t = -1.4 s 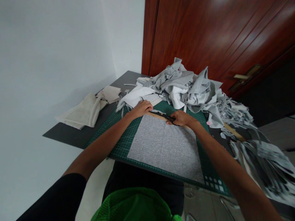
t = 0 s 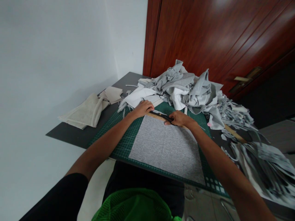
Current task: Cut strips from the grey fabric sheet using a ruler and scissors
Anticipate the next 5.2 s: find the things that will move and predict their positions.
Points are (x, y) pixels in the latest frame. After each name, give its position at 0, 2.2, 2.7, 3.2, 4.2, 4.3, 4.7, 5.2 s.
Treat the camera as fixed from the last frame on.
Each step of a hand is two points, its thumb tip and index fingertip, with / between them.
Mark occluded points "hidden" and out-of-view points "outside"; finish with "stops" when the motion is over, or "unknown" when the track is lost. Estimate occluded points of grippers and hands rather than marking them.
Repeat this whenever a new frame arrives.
black scissors: (165, 117) (208, 130) (209, 131) (208, 128) (221, 130) stops
thin grey fabric strip: (158, 112) (165, 115) (165, 115) (165, 114) (204, 124) (203, 124) (201, 124) (197, 124)
left hand: (154, 109)/(153, 111) (150, 101)/(151, 102) (150, 101)/(151, 102) (148, 104)/(151, 102) (152, 108)/(154, 100) (152, 109)/(155, 104) (156, 116)/(158, 113) (155, 115)/(158, 113)
right hand: (164, 124)/(172, 124) (213, 141)/(214, 141) (217, 140)/(214, 140) (209, 129)/(206, 131) (230, 111)/(230, 110) unknown

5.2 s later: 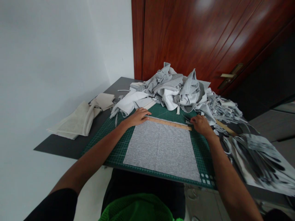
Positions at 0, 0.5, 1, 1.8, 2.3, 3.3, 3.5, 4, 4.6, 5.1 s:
wooden ruler: (166, 123) (166, 123) (166, 123) (165, 121) (165, 120) (165, 117) (165, 116) (170, 104) (172, 102) (169, 104)
grey fabric sheet: (163, 147) (163, 147) (163, 147) (163, 147) (163, 147) (167, 140) (166, 140) stops
thin grey fabric strip: (190, 122) (193, 123) (207, 118) hidden hidden hidden hidden hidden hidden hidden
left hand: (149, 118)/(152, 116) (151, 121)/(153, 119) (151, 120)/(152, 118) (150, 119)/(149, 117) (149, 116)/(152, 114) (162, 143)/(163, 134) (159, 146)/(160, 135) (155, 132)/(154, 123) (159, 132)/(159, 122) (159, 132)/(163, 123)
right hand: (191, 120)/(190, 123) (189, 122)/(190, 123) (203, 117)/(202, 112) (178, 126)/(177, 123) (178, 127)/(178, 124) (181, 124)/(176, 120) (184, 123)/(179, 119) (188, 116)/(186, 114) (189, 116)/(184, 113) (186, 117)/(182, 117)

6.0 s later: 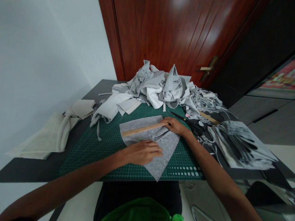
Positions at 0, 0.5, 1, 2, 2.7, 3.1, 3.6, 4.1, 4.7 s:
wooden ruler: (145, 128) (148, 125) (149, 119) (156, 140) (153, 108) (148, 114) (149, 119) (148, 123) (148, 122)
grey fabric sheet: (151, 141) (153, 143) (151, 148) (147, 147) (146, 145) (148, 147) stops
left hand: (154, 156)/(163, 156) (153, 184)/(165, 177) (130, 182)/(140, 187) (138, 134)/(139, 123) (164, 163)/(170, 150) (171, 170)/(175, 153) (146, 134)/(152, 129) (147, 138)/(153, 133) (140, 130)/(143, 122)
right hand: (163, 124)/(159, 125) (164, 123)/(159, 123) (167, 120)/(164, 119) (164, 128)/(167, 130) (168, 116)/(165, 116) (165, 119)/(163, 118) (164, 123)/(161, 119) (164, 124)/(161, 121) (162, 125)/(159, 123)

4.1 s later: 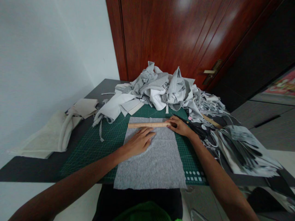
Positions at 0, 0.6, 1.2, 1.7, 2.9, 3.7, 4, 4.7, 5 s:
wooden ruler: (151, 125) (151, 124) (156, 117) (158, 115) (151, 121) stops
left hand: (150, 140)/(156, 135) (143, 131)/(147, 124) (139, 125)/(138, 117) (135, 119)/(136, 110) (133, 122)/(137, 119) (132, 120)/(138, 117) (132, 120)/(138, 117) (131, 120)/(135, 116) (130, 120)/(134, 116)
right hand: (167, 126)/(164, 123) (165, 127)/(162, 125) (170, 121)/(169, 120) (173, 122)/(173, 120) (165, 123)/(164, 121) (166, 123)/(165, 121) (166, 123)/(165, 121) (170, 123)/(168, 120) (171, 123)/(168, 120)

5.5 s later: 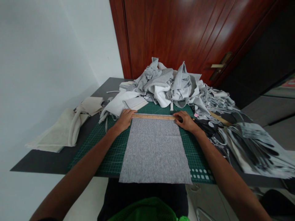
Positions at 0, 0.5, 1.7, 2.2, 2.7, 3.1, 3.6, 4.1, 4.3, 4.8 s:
wooden ruler: (155, 117) (155, 116) (155, 117) (155, 117) (155, 117) (155, 117) (156, 117) (156, 117) (157, 118) (159, 121)
left hand: (132, 117)/(137, 113) (132, 116)/(137, 113) (131, 117)/(136, 112) (130, 117)/(135, 112) (130, 116)/(135, 112) (130, 117)/(135, 113) (139, 118)/(144, 116) (141, 119)/(144, 118) (141, 119)/(145, 119) (143, 121)/(148, 121)
right hand: (175, 120)/(172, 116) (175, 120)/(172, 117) (177, 120)/(174, 116) (177, 121)/(173, 116) (177, 120)/(173, 116) (177, 120)/(173, 117) (171, 120)/(167, 118) (167, 119)/(163, 118) (169, 120)/(164, 118) (172, 123)/(167, 121)

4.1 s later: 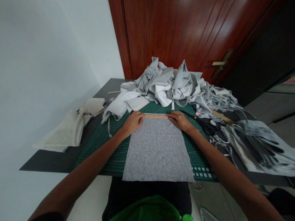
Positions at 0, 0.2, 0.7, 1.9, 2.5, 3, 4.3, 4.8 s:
wooden ruler: (157, 117) (158, 117) (161, 120) (165, 123) stops
pink tailor's chalk: (197, 114) (197, 114) (197, 114) hidden (199, 110) (147, 112) (179, 112) (182, 110)
left hand: (142, 118)/(146, 118) (142, 118)/(146, 118) (144, 121)/(149, 120) (147, 126)/(151, 122) (151, 131)/(150, 122) (152, 131)/(151, 123) (139, 121)/(141, 120) (139, 121)/(141, 122)
right hand: (169, 118)/(164, 117) (170, 119)/(165, 117) (174, 122)/(168, 120) (196, 113)/(195, 114) (197, 110)/(197, 111) (145, 112)/(146, 114) (178, 111)/(178, 113) (181, 109)/(181, 111)

